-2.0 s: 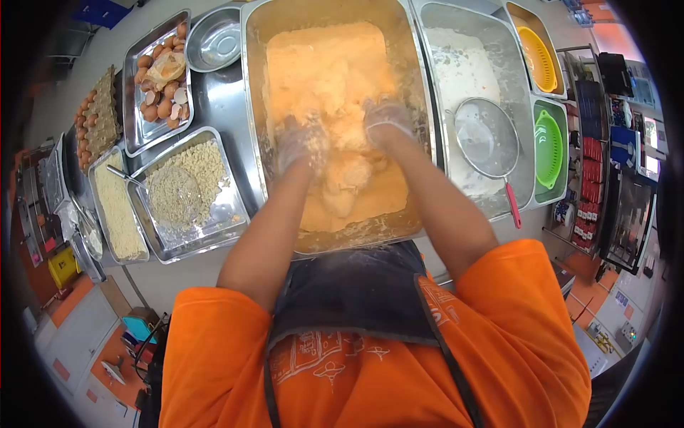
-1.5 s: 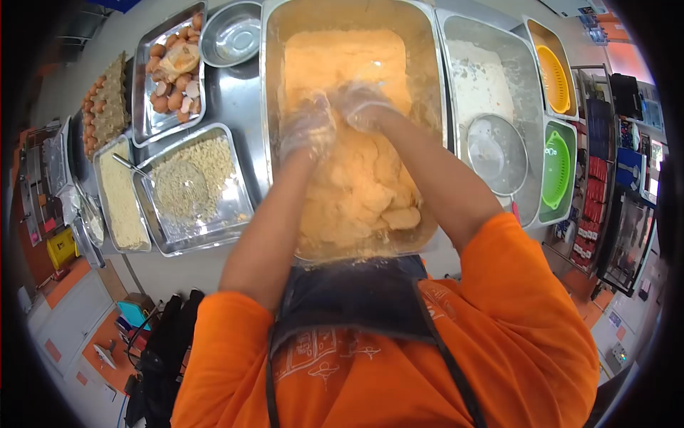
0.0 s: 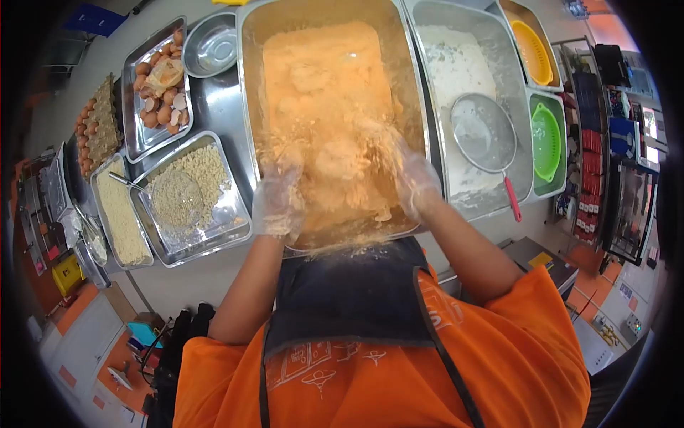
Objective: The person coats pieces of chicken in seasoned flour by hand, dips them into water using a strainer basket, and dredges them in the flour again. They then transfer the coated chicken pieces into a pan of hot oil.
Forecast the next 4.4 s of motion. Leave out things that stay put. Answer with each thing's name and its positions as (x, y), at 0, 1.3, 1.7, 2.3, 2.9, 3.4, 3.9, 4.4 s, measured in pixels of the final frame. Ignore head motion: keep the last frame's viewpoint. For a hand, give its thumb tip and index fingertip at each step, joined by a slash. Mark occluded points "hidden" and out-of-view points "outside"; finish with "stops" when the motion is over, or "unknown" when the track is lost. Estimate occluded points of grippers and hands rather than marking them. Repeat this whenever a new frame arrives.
left hand: (299, 166)/(291, 158) (321, 119)/(300, 119) (338, 163)/(332, 128) (344, 140)/(304, 139) (313, 71)/(299, 77) (318, 121)/(306, 129) (312, 76)/(282, 79) (328, 100)/(310, 91)
right hand: (390, 166)/(388, 151) (345, 142)/(355, 132) (376, 155)/(374, 142) (378, 150)/(371, 147) (334, 86)/(342, 89) (353, 129)/(351, 135) (356, 103)/(351, 87) (363, 133)/(381, 126)

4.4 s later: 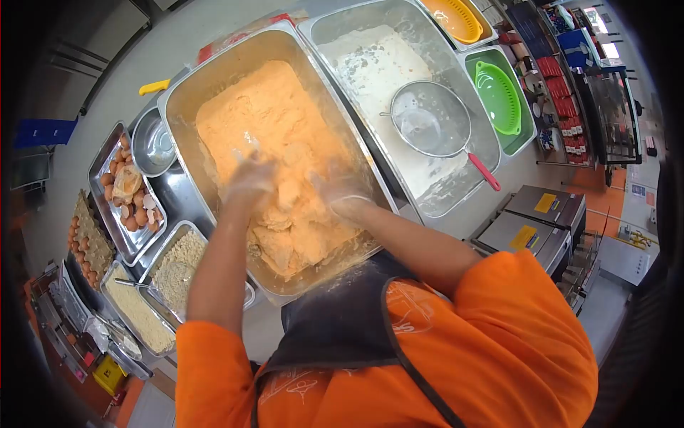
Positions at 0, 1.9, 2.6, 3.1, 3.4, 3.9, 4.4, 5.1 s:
left hand: (271, 155)/(254, 151) (272, 218)/(273, 212) (260, 193)/(253, 169) (274, 192)/(255, 184) (261, 199)/(258, 184) (285, 204)/(280, 193) (247, 157)/(235, 167) (261, 201)/(251, 181)
right hand: (309, 176)/(327, 159) (277, 194)/(277, 176) (306, 150)/(314, 144) (314, 170)/(328, 166) (288, 161)/(285, 162) (298, 172)/(308, 175) (259, 140)/(274, 136) (313, 184)/(304, 177)

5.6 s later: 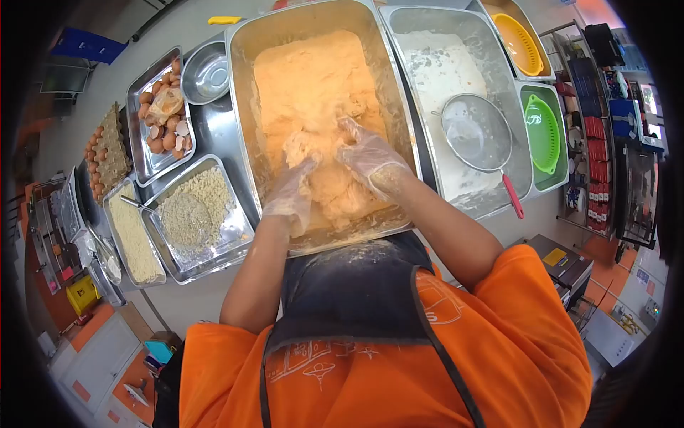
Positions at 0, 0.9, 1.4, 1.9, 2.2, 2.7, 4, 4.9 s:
flour-coated chicken piece: hidden (350, 111) (355, 116) (360, 121) hidden hidden (494, 411) hidden
left hand: (314, 156)/(310, 152) (329, 113)/(324, 100) (298, 120)/(292, 117) (305, 99)/(299, 96) (301, 122)/(304, 115) (296, 139)/(298, 124) (514, 412)/(516, 409) (373, 197)/(352, 177)
right hand: (345, 149)/(348, 129) (356, 124)/(354, 108) (333, 131)/(339, 121) (351, 130)/(355, 125) (342, 147)/(351, 129) (321, 157)/(327, 143) (498, 417)/(498, 416) (492, 348)/(491, 329)

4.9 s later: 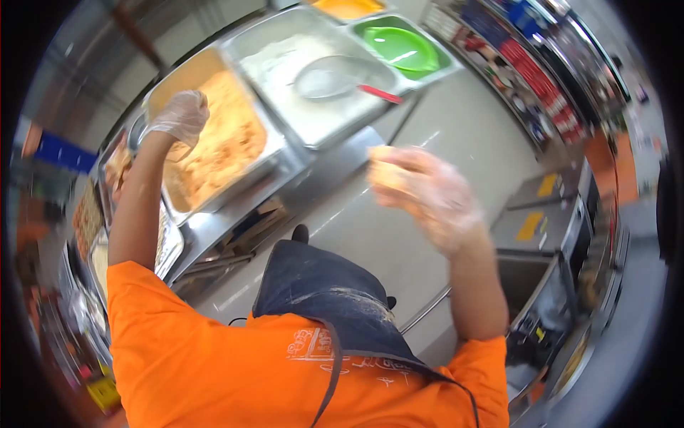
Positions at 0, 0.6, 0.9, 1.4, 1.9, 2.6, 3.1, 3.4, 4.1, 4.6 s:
flour-coated chicken piece: hidden hidden hidden (207, 166) (223, 130) (254, 124) (618, 338) (578, 372) hidden hidden
flour-coated chicken piece: hidden hidden hidden hidden hidden (180, 125) (594, 263) (594, 357) hidden hidden
left hand: (216, 115)/(204, 112) (195, 169)/(198, 160) (201, 155)/(203, 149) (183, 168)/(184, 156) (185, 147)/(181, 136) (173, 138)/(171, 117) (591, 266)/(596, 257) (590, 354)/(592, 348) (528, 210)/(530, 195) (212, 164)/(207, 143)
right hand: (392, 171)/(382, 159) (257, 158)/(257, 150) (225, 145)/(222, 134) (214, 162)/(214, 154) (223, 131)/(233, 120) (266, 126)/(278, 126) (617, 342)/(616, 342) (580, 374)/(578, 377) (625, 272)/(621, 265) (232, 141)/(225, 135)

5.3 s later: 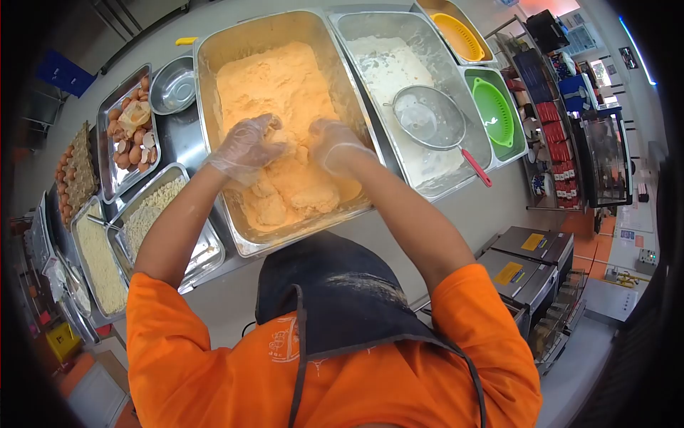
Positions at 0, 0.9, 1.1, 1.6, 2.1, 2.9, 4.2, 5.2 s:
flour-coated chicken piece: (299, 148) (294, 110) (298, 110) (306, 110) (565, 363) hidden hidden hidden
flour-coated chicken piece: (313, 197) (313, 197) (313, 197) (313, 197) (313, 197) (313, 197) (313, 197) (500, 287)
left hand: (279, 146)/(275, 127) (267, 98)/(259, 86) (257, 113)/(252, 108) (283, 143)/(272, 142) (429, 221)/(418, 217) (252, 177)/(244, 173) (278, 155)/(284, 125) (288, 133)/(289, 130)
right hand: (323, 145)/(320, 130) (306, 124)/(314, 121) (317, 135)/(319, 132) (335, 129)/(337, 125) (564, 371)/(563, 367) (565, 341)/(567, 335) (300, 157)/(299, 141) (310, 132)/(311, 124)

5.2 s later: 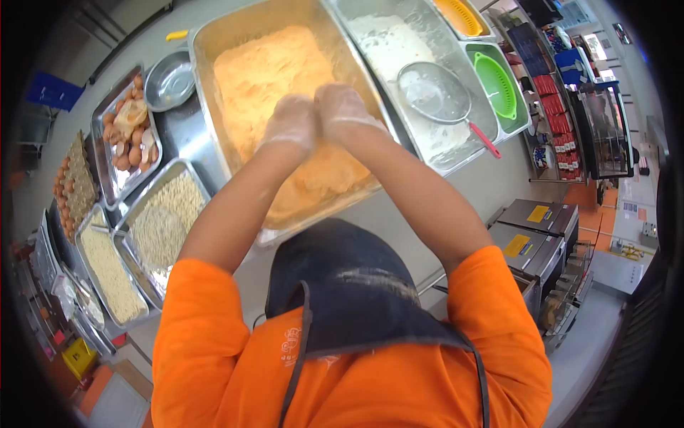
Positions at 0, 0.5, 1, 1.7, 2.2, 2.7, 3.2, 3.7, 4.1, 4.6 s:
flour-coated chicken piece: (525, 267) (573, 293) (535, 355) hidden hidden hidden hidden hidden hidden hidden
flour-coated chicken piece: hidden hidden hidden hidden (328, 173) (331, 162) (335, 151) (339, 139) (379, 149) (442, 168)
left hand: (304, 117)/(303, 114) (349, 161)/(330, 147) (471, 222)/(463, 219) (283, 191)/(269, 183) (279, 169)/(268, 153) (278, 181)/(270, 165) (282, 170)/(271, 148) (271, 171)/(275, 162) (296, 150)/(290, 148) (342, 157)/(327, 145)
right hand: (325, 114)/(326, 107) (581, 302)/(582, 296) (546, 359)/(545, 359) (538, 249)/(533, 238) (341, 168)/(341, 156) (330, 148)/(321, 144) (344, 141)/(339, 137) (340, 128)/(339, 116) (320, 121)/(318, 112) (446, 182)/(450, 165)

